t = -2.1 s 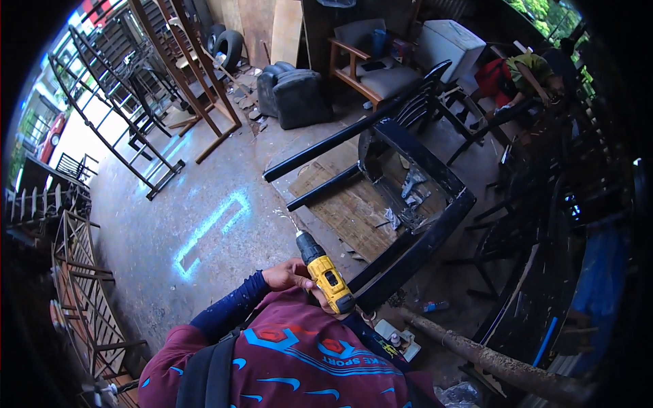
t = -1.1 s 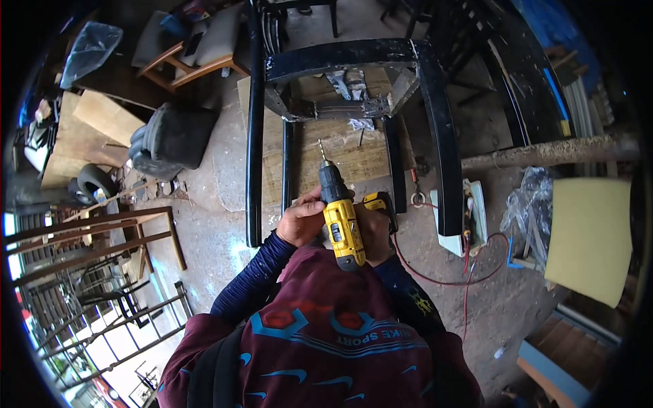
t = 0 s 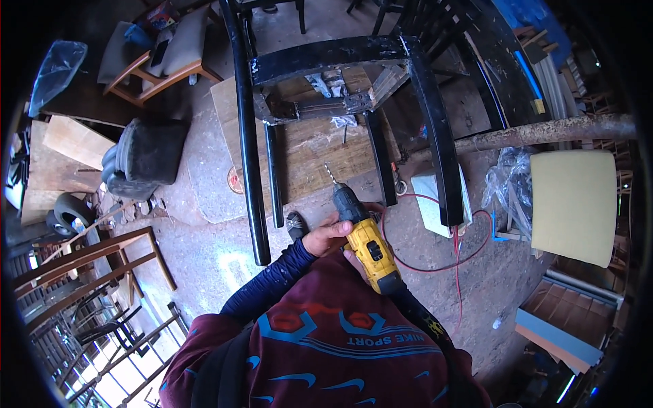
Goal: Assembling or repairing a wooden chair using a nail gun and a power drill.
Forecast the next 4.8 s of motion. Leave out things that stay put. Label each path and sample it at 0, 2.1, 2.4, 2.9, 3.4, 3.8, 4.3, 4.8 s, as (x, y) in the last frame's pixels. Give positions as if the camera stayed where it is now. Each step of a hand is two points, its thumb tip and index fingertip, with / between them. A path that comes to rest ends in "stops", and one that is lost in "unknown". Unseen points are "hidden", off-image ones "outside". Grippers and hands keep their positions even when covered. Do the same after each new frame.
yellow and black cordless drill: (367, 245) (391, 298) (384, 291) (370, 273) (409, 264) (452, 279) (521, 303) (532, 286)
left hand: (349, 224)/(377, 206) (382, 299)/(382, 286) (388, 308)/(386, 294) (391, 303)/(389, 293) (418, 300)/(416, 291) (455, 309)/(454, 299) (518, 309)/(518, 304) (528, 300)/(528, 296)
right hand: (347, 253)/(355, 234) (385, 304)/(385, 302) (385, 306)/(386, 300) (388, 298)/(389, 299) (412, 296)/(411, 296) (449, 303)/(447, 304) (518, 317)/(516, 320) (528, 305)/(526, 308)

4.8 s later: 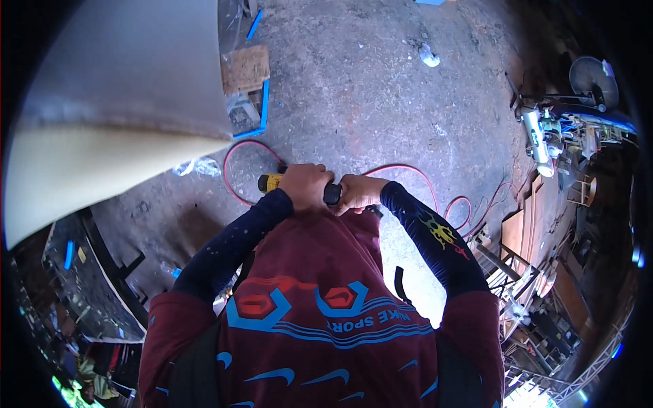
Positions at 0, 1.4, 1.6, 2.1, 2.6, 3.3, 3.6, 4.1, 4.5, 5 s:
yellow and black cordless drill: (296, 187) outside outside hidden hidden hidden hidden hidden hidden (72, 71)
black and yellow drill battery: hidden outside outside hidden hidden hidden hidden hidden hidden (72, 70)
left hand: (328, 202)/(324, 183) outside outside unknown
right hand: (339, 213)/(347, 207) outside outside unknown

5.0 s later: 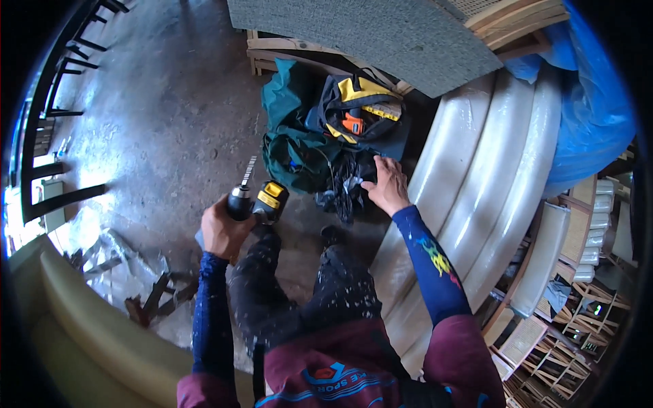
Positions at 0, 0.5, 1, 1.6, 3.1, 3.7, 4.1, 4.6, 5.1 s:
yellow and black cordless drill: (241, 212) (223, 196) (220, 225) (217, 236) (219, 254) (222, 243) (232, 193) (225, 186) (230, 195)
metal drill bit: (249, 170) (199, 147) (187, 182) (187, 192) (202, 223) (209, 209) (249, 166) (217, 150) (212, 168)
black and yellow drill battery: (271, 199) (261, 169) (246, 190) (248, 204) (233, 231) (237, 225) (243, 199) (250, 170) (257, 174)
black and yellow tool bag: (359, 107) (359, 107) (355, 103) (337, 185) stops
green cloth bag: (294, 133) (294, 133) (294, 133) (294, 133) (285, 124) (280, 145) (281, 132) (278, 126) (278, 124)
left hand: (251, 216)/(240, 206) (226, 182)/(216, 182) (219, 210)/(209, 210) (218, 221)/(208, 221) (225, 250)/(212, 249) (226, 241)/(215, 238) (236, 196)/(229, 184) (230, 176)/(225, 175) (227, 185)/(221, 186)
right hand: (367, 181)/(376, 153) (363, 128)/(361, 113) (363, 100)/(368, 91) (364, 178)/(371, 181) (292, 129)/(295, 124) (271, 141)/(273, 140) (282, 93)/(282, 62) (314, 119)/(310, 119) (305, 103)/(310, 98)

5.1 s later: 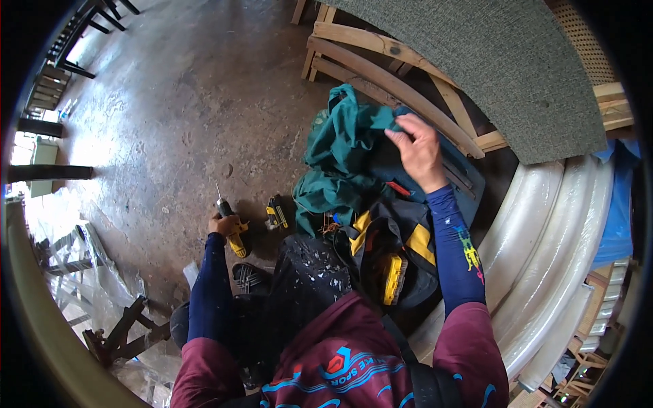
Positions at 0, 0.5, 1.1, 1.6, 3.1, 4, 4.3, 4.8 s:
yellow and black cordless drill: (235, 231) (232, 231) (232, 231) (232, 231) (232, 231) (232, 231) (232, 231) (251, 180)
black and yellow drill battery: (276, 213) (272, 213) (272, 213) (272, 213) (272, 213) (272, 213) (272, 213) (263, 248)
yellow-topped drill battery: hidden hidden hidden hidden (349, 166) (177, 247) (224, 250) (218, 244)
green cloth bag: (340, 158) (343, 160) (336, 151) (344, 144) (327, 161) (350, 154) stops
left hand: (234, 217)/(225, 216) (300, 149)/(307, 125) (315, 197)/(281, 132) (309, 210)/(287, 139) (297, 203)/(295, 172) (165, 248)/(170, 245) (216, 249)/(218, 244) (235, 203)/(245, 213)
right hand: (385, 135)/(391, 130) (402, 129)/(393, 123) (357, 149)/(354, 148) (367, 84)/(365, 89) (369, 144)/(346, 159) (251, 232)/(237, 218) (262, 225)/(243, 208) (249, 212)/(243, 196)

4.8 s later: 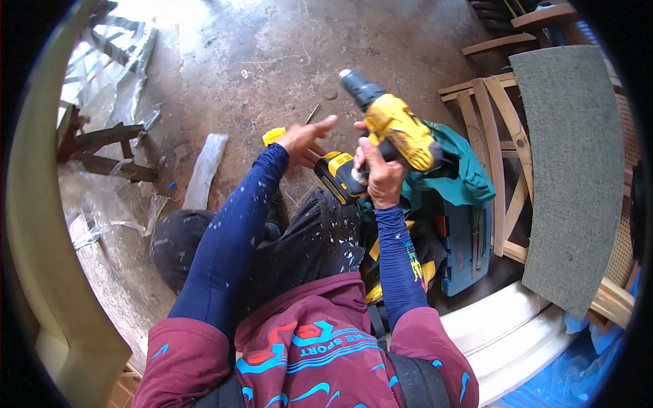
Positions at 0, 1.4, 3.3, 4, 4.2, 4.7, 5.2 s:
yellow and black cordless drill: (391, 124) (440, 301) outside (469, 292) (398, 244) (389, 155) hidden
metal drill bit: (312, 114) (312, 114) (312, 114) (312, 114) (289, 97) (272, 68) hidden
black and yellow drill battery: (337, 178) (443, 176) hidden hidden hidden hidden hidden
yellow-topped drill battery: (273, 137) (273, 137) outside (377, 296) (348, 264) (325, 192) hidden
left hand: (327, 124)/(317, 139) (449, 178)/(453, 166) outside/(597, 337) (268, 67)/(262, 65) (283, 107)/(282, 105) (300, 59)/(302, 55) unknown
right hand: (359, 143)/(362, 128) (418, 300)/(418, 289) outside/(560, 370) (433, 288)/(431, 253) (372, 249)/(369, 244) (358, 170)/(348, 185) unknown

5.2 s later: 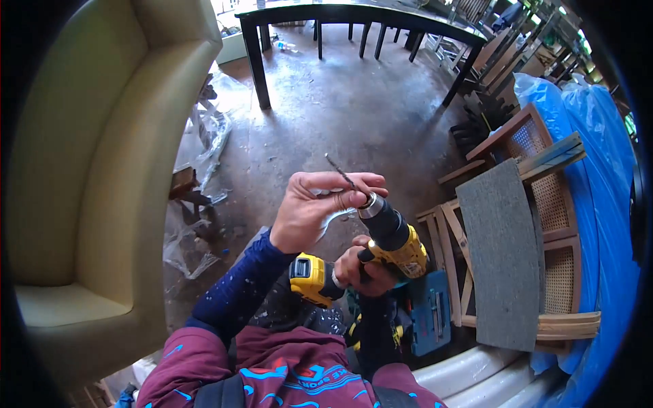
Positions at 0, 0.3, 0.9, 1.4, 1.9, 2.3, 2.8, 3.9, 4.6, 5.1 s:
yellow and black cordless drill: (394, 248) (438, 284) hidden hidden hidden hidden hidden hidden hidden hidden
metal drill bit: (342, 173) (329, 118) hidden hidden hidden hidden hidden hidden hidden hidden
yellow-topped drill battery: (309, 279) (286, 381) hidden hidden hidden hidden hidden hidden hidden hidden
left hand: (360, 198)/(371, 184) (369, 171)/(408, 165) unknown
right hand: (375, 266)/(355, 234) (411, 330)/(359, 288) unknown

